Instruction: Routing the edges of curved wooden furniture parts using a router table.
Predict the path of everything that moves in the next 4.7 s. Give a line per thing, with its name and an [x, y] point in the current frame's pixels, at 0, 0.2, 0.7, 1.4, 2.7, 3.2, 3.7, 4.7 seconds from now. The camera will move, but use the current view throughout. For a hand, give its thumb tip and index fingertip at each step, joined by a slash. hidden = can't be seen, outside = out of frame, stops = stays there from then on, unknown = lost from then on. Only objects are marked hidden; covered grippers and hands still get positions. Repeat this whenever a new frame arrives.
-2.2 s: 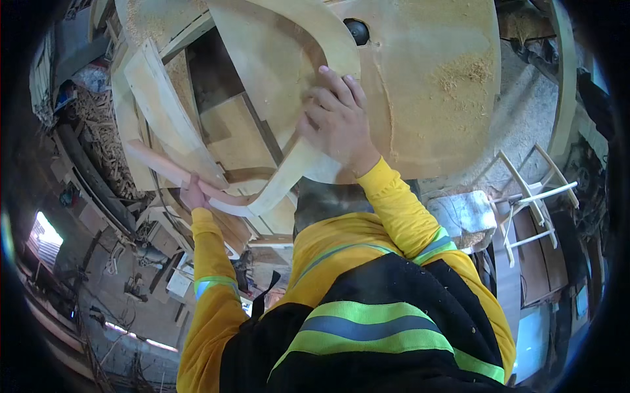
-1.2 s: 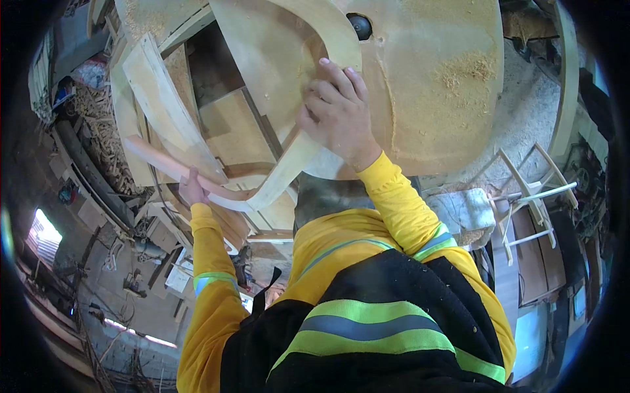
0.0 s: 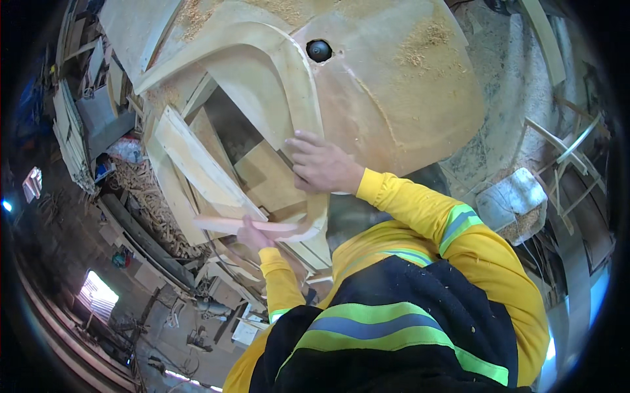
U-shaped curved wooden chair part: [305, 123] [306, 121] [304, 122] [314, 121] [333, 105] [334, 103] [335, 100] [332, 98]
left hand: [246, 216]/[246, 220] [234, 217]/[235, 226] [229, 222]/[229, 222] [233, 226]/[229, 230] [236, 223]/[227, 225] [235, 225]/[225, 226] [235, 223]/[227, 225] [237, 222]/[230, 224]
right hand: [299, 176]/[305, 170] [299, 172]/[306, 168] [303, 161]/[295, 149] [305, 154]/[301, 141] [311, 149]/[307, 142] stops

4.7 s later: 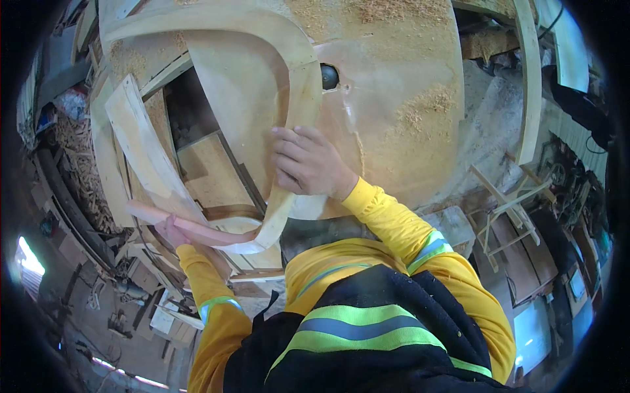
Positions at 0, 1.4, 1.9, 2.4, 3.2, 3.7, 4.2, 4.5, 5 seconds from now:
U-shaped curved wooden chair part: [303, 113] [294, 95] [298, 88] [297, 80] [302, 63] [303, 62] [301, 76] [300, 69] [305, 59]
left hand: [172, 216]/[163, 216] [169, 191]/[159, 195] [169, 182]/[157, 183] [166, 179]/[157, 179] [163, 163]/[157, 164] [162, 159]/[158, 162] [164, 157]/[162, 159] [164, 159]/[163, 162] [163, 156]/[158, 160]
right hand: [282, 170]/[280, 161] [271, 120]/[275, 86] [275, 103]/[282, 70] [271, 97]/[278, 75] [276, 64]/[283, 48] [279, 58]/[281, 40] [285, 40]/[285, 30] [292, 55]/[287, 43] [297, 44]/[292, 34]

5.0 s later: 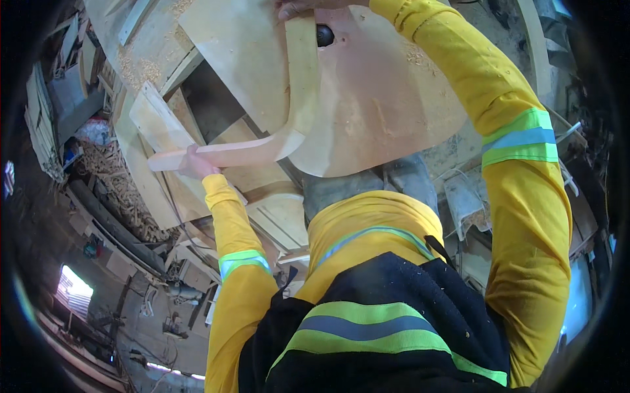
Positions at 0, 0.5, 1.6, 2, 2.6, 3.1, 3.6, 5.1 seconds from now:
U-shaped curved wooden chair part: [301, 29] [297, 29] [293, 31] [294, 32] [297, 33] [292, 12] [287, 7] [282, 35]
left hand: [193, 146]/[189, 152] [193, 144]/[191, 148] [193, 139]/[186, 153] [195, 137]/[189, 150] stops
right hand: [286, 15]/[279, 8] [281, 5]/outside outside outside outside outside outside outside

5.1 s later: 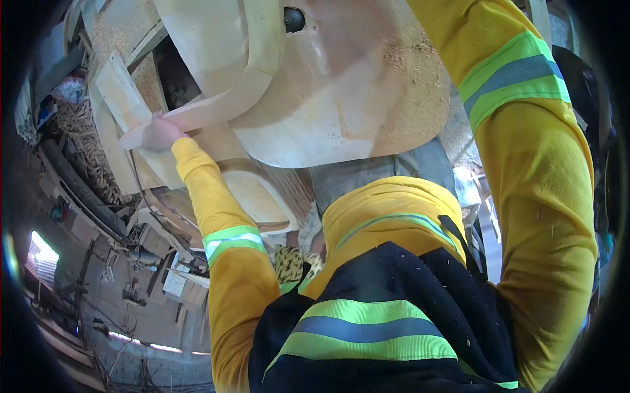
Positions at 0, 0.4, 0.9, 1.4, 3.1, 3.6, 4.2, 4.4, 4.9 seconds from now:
U-shaped curved wooden chair part: [264, 10] outside outside outside outside outside outside outside outside
left hand: [162, 109]/[161, 121] [259, 68]/[230, 33] [275, 65]/[263, 20] [274, 56]/[256, 15] [271, 34]/[242, 0] [275, 30]/outside [283, 26]/outside unknown
right hand: outside outside [306, 91]/[314, 71] [218, 165]/[210, 153] [183, 124]/[179, 110] [193, 124]/[183, 112] [193, 123]/[195, 111] stops

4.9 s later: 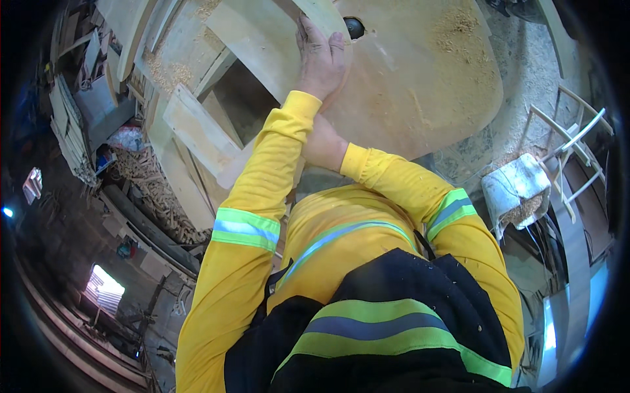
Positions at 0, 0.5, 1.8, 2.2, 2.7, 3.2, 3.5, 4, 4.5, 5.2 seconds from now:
U-shaped curved wooden chair part: [310, 4] [311, 6] [212, 30] [212, 48] [222, 64] [231, 65] [227, 68] [231, 59] stops
left hand: [341, 35]/[301, 14] [342, 36]/[303, 12] [308, 195]/[304, 185] [379, 165]/[370, 156] [210, 177]/[184, 185] [196, 153]/[180, 159] [192, 153]/[183, 160] [192, 149]/[182, 156] [192, 146]/[184, 159] [194, 144]/[187, 157]
right hand: [280, 138]/[278, 125] [281, 136]/[278, 123] [313, 153]/[292, 148] [355, 165]/[362, 116] [362, 161]/[375, 113] [364, 170]/[375, 123] [364, 170]/[376, 124] [365, 165]/[379, 115] [370, 164]/[387, 112] [371, 162]/[390, 112]

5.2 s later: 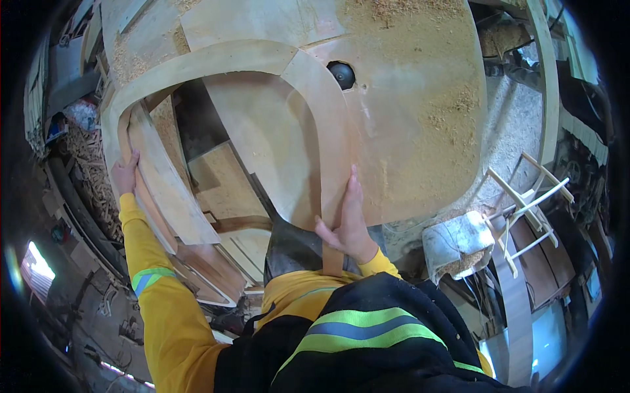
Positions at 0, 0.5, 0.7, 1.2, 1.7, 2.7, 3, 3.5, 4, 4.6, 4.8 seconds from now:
U-shaped curved wooden chair part: [200, 63] [199, 64] [199, 64] [201, 66] [201, 69] [200, 67] [200, 67] [195, 56] [193, 47] [192, 37] [200, 31]
left hand: [136, 151]/[128, 162] [137, 151]/[127, 161] [136, 152]/[128, 161] [137, 154]/[127, 161] [135, 156]/[128, 160] [137, 153]/[129, 162] [135, 155]/[128, 161] [136, 147]/[125, 158] [139, 137]/[122, 144] [136, 134]/[121, 144] [137, 127]/[124, 141]

